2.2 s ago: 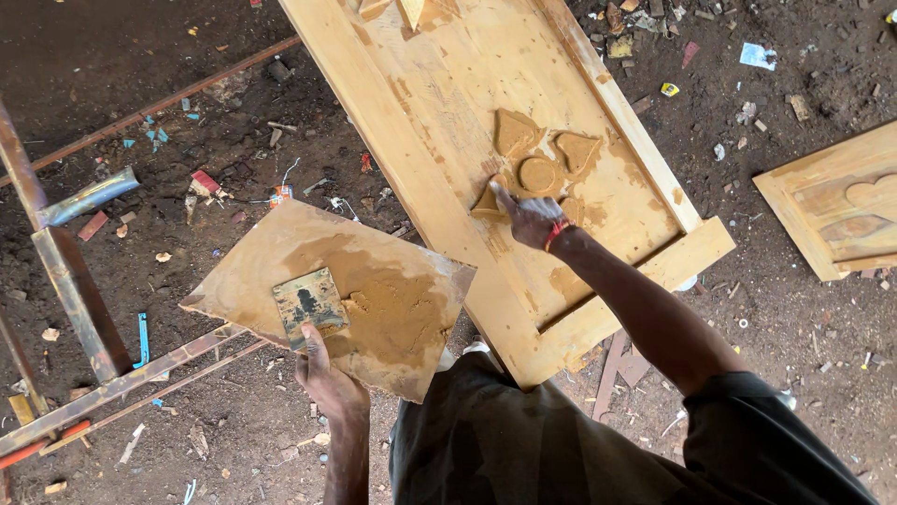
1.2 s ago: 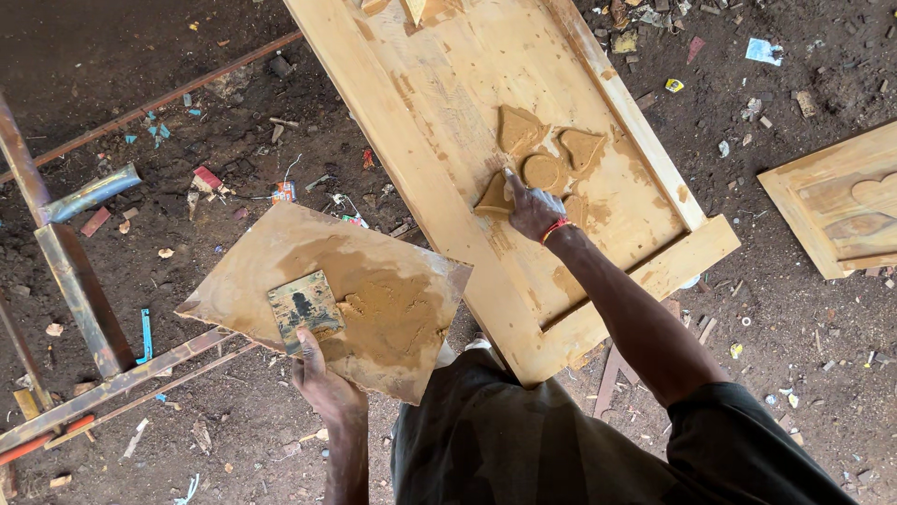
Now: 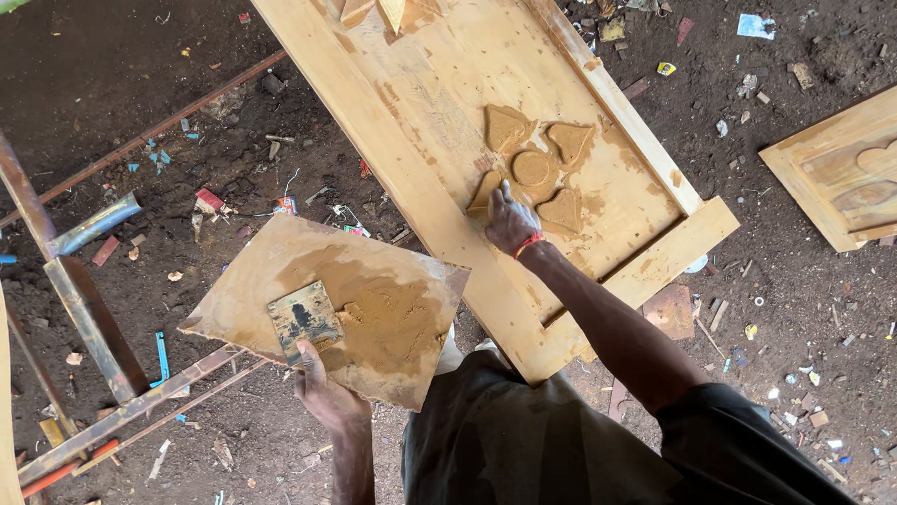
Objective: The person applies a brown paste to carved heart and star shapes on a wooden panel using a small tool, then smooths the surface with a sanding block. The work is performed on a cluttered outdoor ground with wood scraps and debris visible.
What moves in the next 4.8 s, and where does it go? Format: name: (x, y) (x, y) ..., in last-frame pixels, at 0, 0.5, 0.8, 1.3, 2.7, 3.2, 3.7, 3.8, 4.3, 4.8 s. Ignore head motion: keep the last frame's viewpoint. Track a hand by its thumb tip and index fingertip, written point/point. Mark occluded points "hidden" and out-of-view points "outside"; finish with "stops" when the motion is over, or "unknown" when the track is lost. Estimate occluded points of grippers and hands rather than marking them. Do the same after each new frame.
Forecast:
flat mixing board with brown paste: (334, 309) (336, 304) (346, 301) (346, 301) (336, 306) (339, 305) (347, 295) (342, 293) stops
small square metal scraper: (304, 321) (305, 317) (315, 313) (316, 314) (309, 319) (310, 315) (316, 303) (309, 305) (303, 296) (308, 297)
left hand: (300, 345)/(329, 343) (299, 339)/(327, 337) (308, 339)/(334, 336) (306, 337)/(329, 326) (301, 343)/(317, 329) (302, 340)/(325, 326) (305, 328)/(330, 325) (298, 331)/(322, 329) (299, 321)/(328, 343) (298, 319)/(323, 318)
right hand: (495, 225)/(498, 187) (490, 219)/(491, 187) (483, 215)/(484, 196) (512, 215)/(509, 191) (498, 236)/(481, 202) (506, 231)/(504, 199) (510, 217)/(504, 179) (518, 230)/(507, 192) (496, 225)/(513, 195) (515, 243)/(511, 204)

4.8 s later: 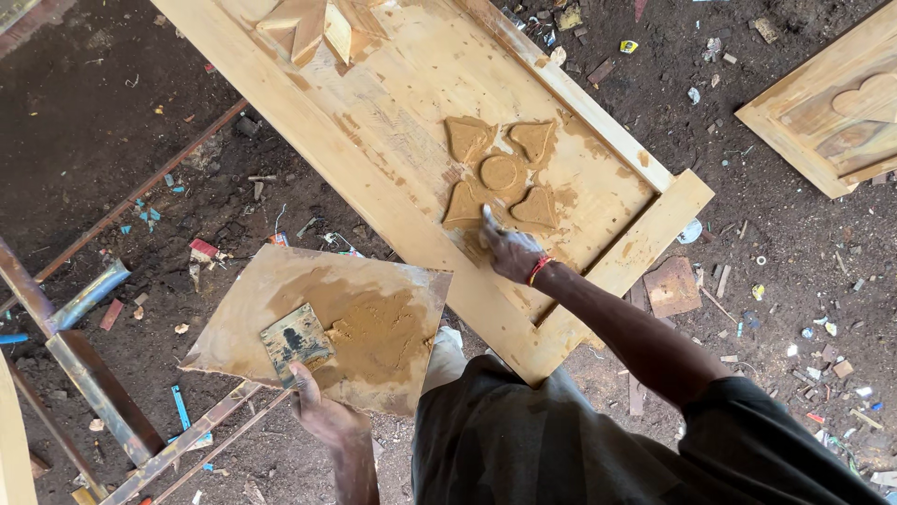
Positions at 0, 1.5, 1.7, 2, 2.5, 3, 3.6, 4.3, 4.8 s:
flat mixing board with brown paste: (325, 327) (326, 336) (327, 340) (332, 338) (324, 334) (329, 338) (327, 352) (332, 338) (340, 318)
small square metal scraper: (296, 342) (297, 353) (299, 356) (303, 353) (296, 350) (300, 354) (299, 371) (305, 352) (310, 330)
left hand: (288, 368)/(316, 359) (292, 381)/(320, 370) (294, 382)/(322, 370) (296, 378)/(320, 374) (294, 378)/(327, 370) (294, 382)/(318, 368) (294, 398)/(324, 396) (299, 381)/(314, 363) (307, 358)/(333, 353)
right hand: (496, 245)/(486, 208) (480, 238)/(464, 212) (484, 236)/(464, 204) (482, 223)/(465, 181) (485, 228)/(489, 208) (493, 256)/(475, 225) (471, 221)/(448, 203) (498, 225)/(496, 210) (474, 254)/(471, 240)

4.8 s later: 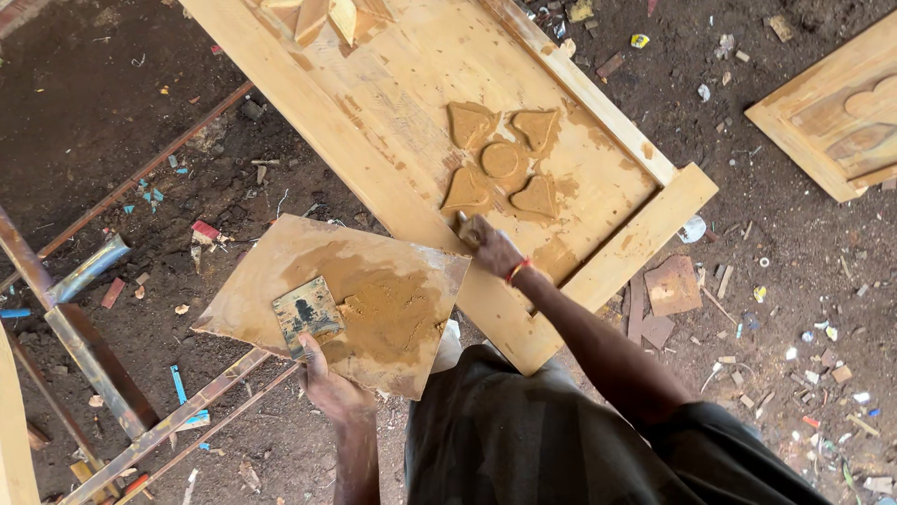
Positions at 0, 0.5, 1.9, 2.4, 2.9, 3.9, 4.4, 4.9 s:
flat mixing board with brown paste: (336, 303) (314, 330) (356, 285) (291, 275) (282, 259) (272, 251) (283, 250) (284, 258)
small square metal scraper: (307, 314) (284, 347) (331, 291) (271, 292) (262, 253) (317, 134) stops
left hand: (303, 340)/(329, 337) (280, 379)/(312, 365) (321, 324)/(332, 302) (270, 305)/(283, 305) (268, 288)/(283, 302) (263, 299)/(283, 292) (288, 297)/(281, 295) (290, 306)/(283, 299)
right hand: (473, 244)/(470, 230) (513, 217)/(493, 197) (496, 251)/(487, 242) (510, 187)/(500, 174) (517, 243)/(514, 221) (545, 233)/(539, 219) (546, 221)/(542, 207) (546, 181)/(536, 168)

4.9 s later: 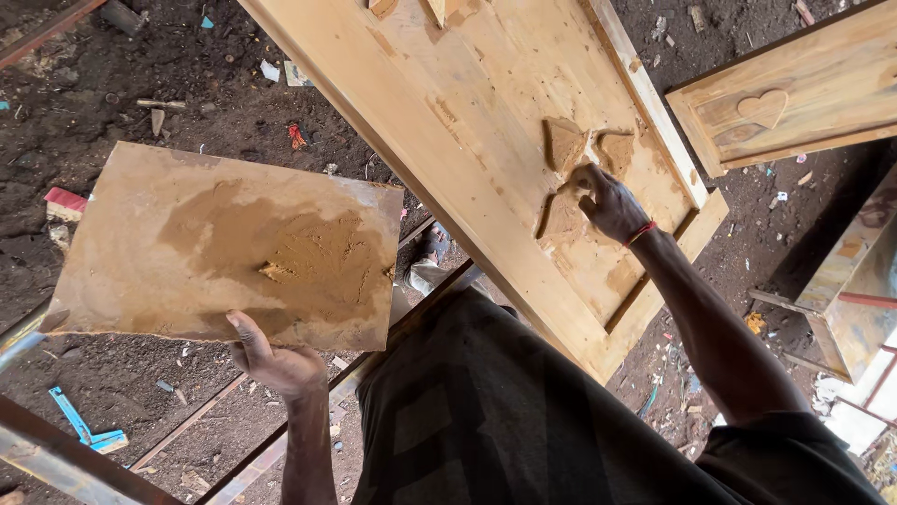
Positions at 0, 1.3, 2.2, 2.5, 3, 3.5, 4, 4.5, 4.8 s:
flat mixing board with brown paste: (231, 250) (275, 248) (294, 222) (296, 217) (294, 206) (313, 197) (311, 205) stops
left hand: (249, 320)/(235, 310) (314, 331)/(277, 329) (281, 296)/(270, 271) (281, 289)/(271, 265) (278, 282)/(267, 258) (289, 269)/(274, 244) (284, 274)/(268, 251) stops
right hand: (580, 197)/(571, 180) (564, 201)/(547, 189) (516, 242)/(518, 232) (523, 238)/(520, 227) (544, 274)/(527, 253) (555, 281)/(536, 254) (572, 246)/(554, 221) (556, 218)/(555, 199) (567, 240)/(567, 227)

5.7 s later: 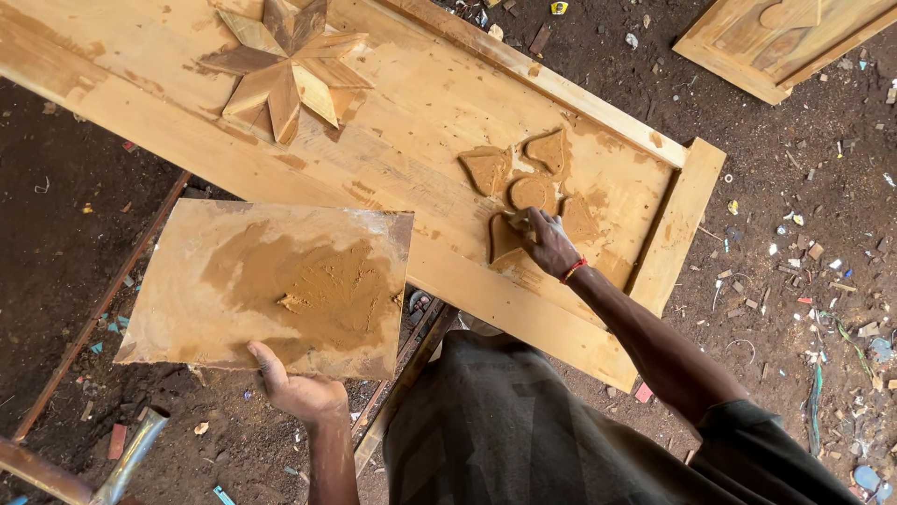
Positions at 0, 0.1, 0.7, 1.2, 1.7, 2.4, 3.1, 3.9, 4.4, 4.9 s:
flat mixing board with brown paste: (273, 288) (277, 290) (277, 290) (276, 288) (277, 292) (303, 277) (212, 355) (276, 399) (335, 268) (409, 239)
left hand: (253, 347)/(253, 331) (253, 350)/(254, 330) (255, 347)/(253, 329) (254, 348)/(258, 330) (254, 349)/(254, 334) (277, 335)/(277, 320) (235, 423)/(245, 397) (309, 438)/(316, 424) (343, 349)/(364, 344) (433, 291)/(441, 288)
right hand: (526, 238)/(521, 222) (543, 235)/(533, 231) (517, 259)/(501, 245) (552, 224)/(533, 213) (538, 204)/(516, 189) (530, 196)/(517, 187) (526, 269)/(519, 269) (506, 354)/(505, 353) (533, 342)/(520, 341) (617, 332)/(605, 333)

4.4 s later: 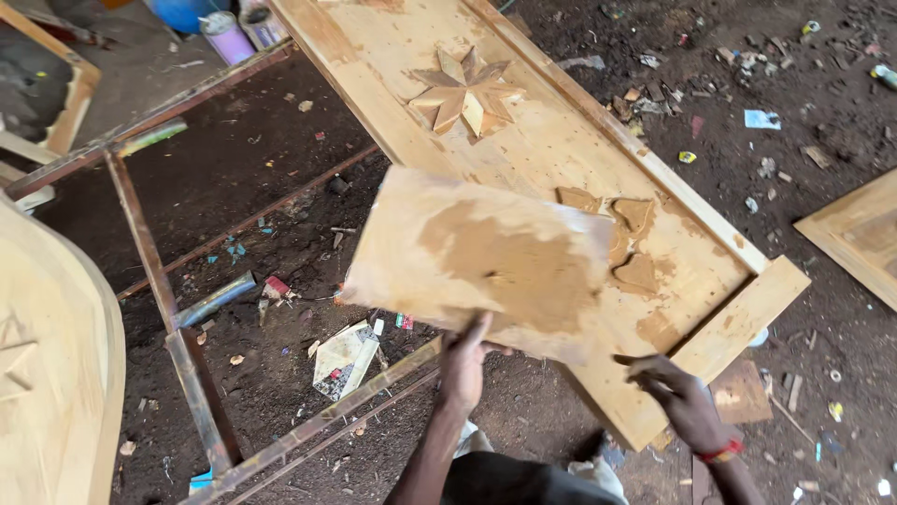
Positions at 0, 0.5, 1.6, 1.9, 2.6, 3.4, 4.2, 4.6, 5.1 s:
flat mixing board with brown paste: (479, 264) (524, 262) (481, 328) (514, 252) stops
small square metal scraper: (456, 214) (456, 214) (456, 214) (456, 214) (456, 214) (447, 305) (540, 216) (607, 174) (572, 132)
left hand: (477, 322)/(493, 326) (561, 303)/(567, 304) (552, 311)/(534, 307) (659, 297)/(638, 296) (536, 279)/(532, 286) (452, 348)/(455, 353) (564, 289)/(568, 295) (641, 255)/(642, 261) (567, 211)/(566, 213)
right hand: (642, 386)/(629, 381) (733, 417)/(718, 416) (819, 262)/(812, 269) (731, 217)/(725, 218) (631, 251)/(626, 252) (642, 233)/(631, 234) (641, 265)/(634, 266) (640, 247)/(630, 251) (568, 167)/(560, 173)

